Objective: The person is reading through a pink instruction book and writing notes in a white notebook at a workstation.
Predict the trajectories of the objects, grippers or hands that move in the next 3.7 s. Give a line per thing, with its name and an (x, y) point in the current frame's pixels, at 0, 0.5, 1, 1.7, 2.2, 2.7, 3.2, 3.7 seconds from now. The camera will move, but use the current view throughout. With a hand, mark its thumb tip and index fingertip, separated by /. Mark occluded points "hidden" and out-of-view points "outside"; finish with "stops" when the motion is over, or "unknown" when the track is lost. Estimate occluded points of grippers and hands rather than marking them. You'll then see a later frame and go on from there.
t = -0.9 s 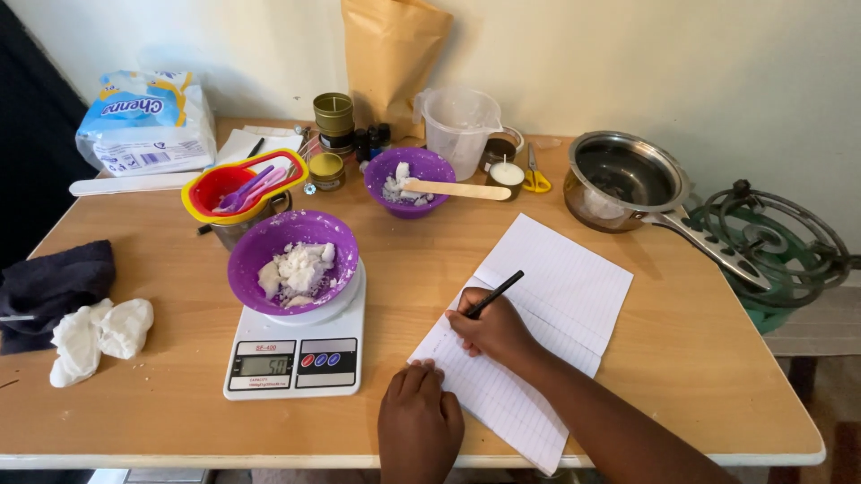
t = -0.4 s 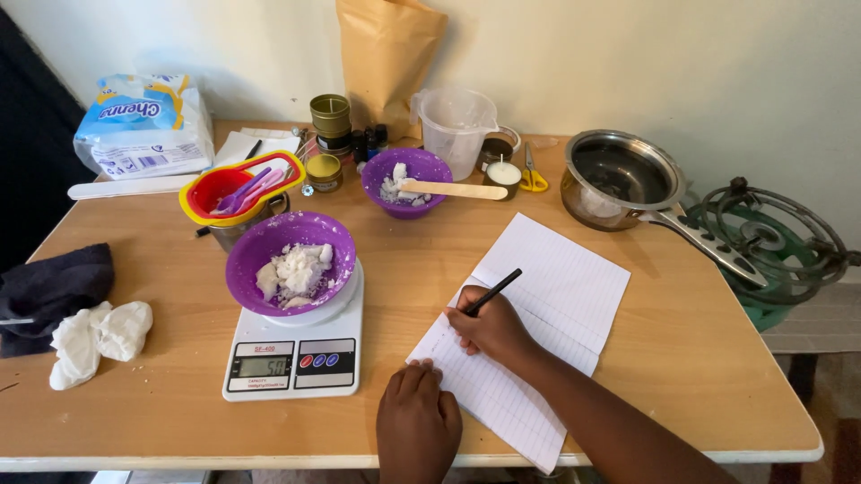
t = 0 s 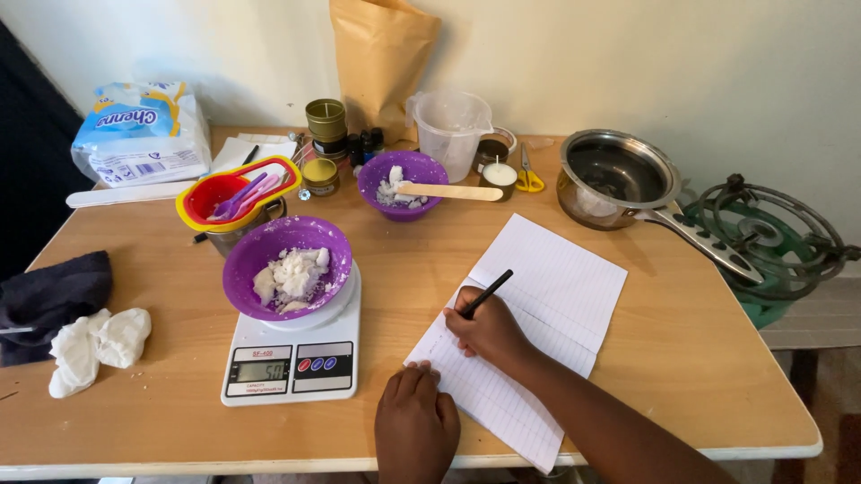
black pen: (484, 294) (482, 295) (493, 293) (495, 300) (474, 319) stops
right hand: (444, 310)/(465, 321) (445, 312)/(467, 321) (447, 305)/(469, 318) (444, 320)/(463, 332) (424, 341)/(447, 352) (428, 341)/(450, 351) stops

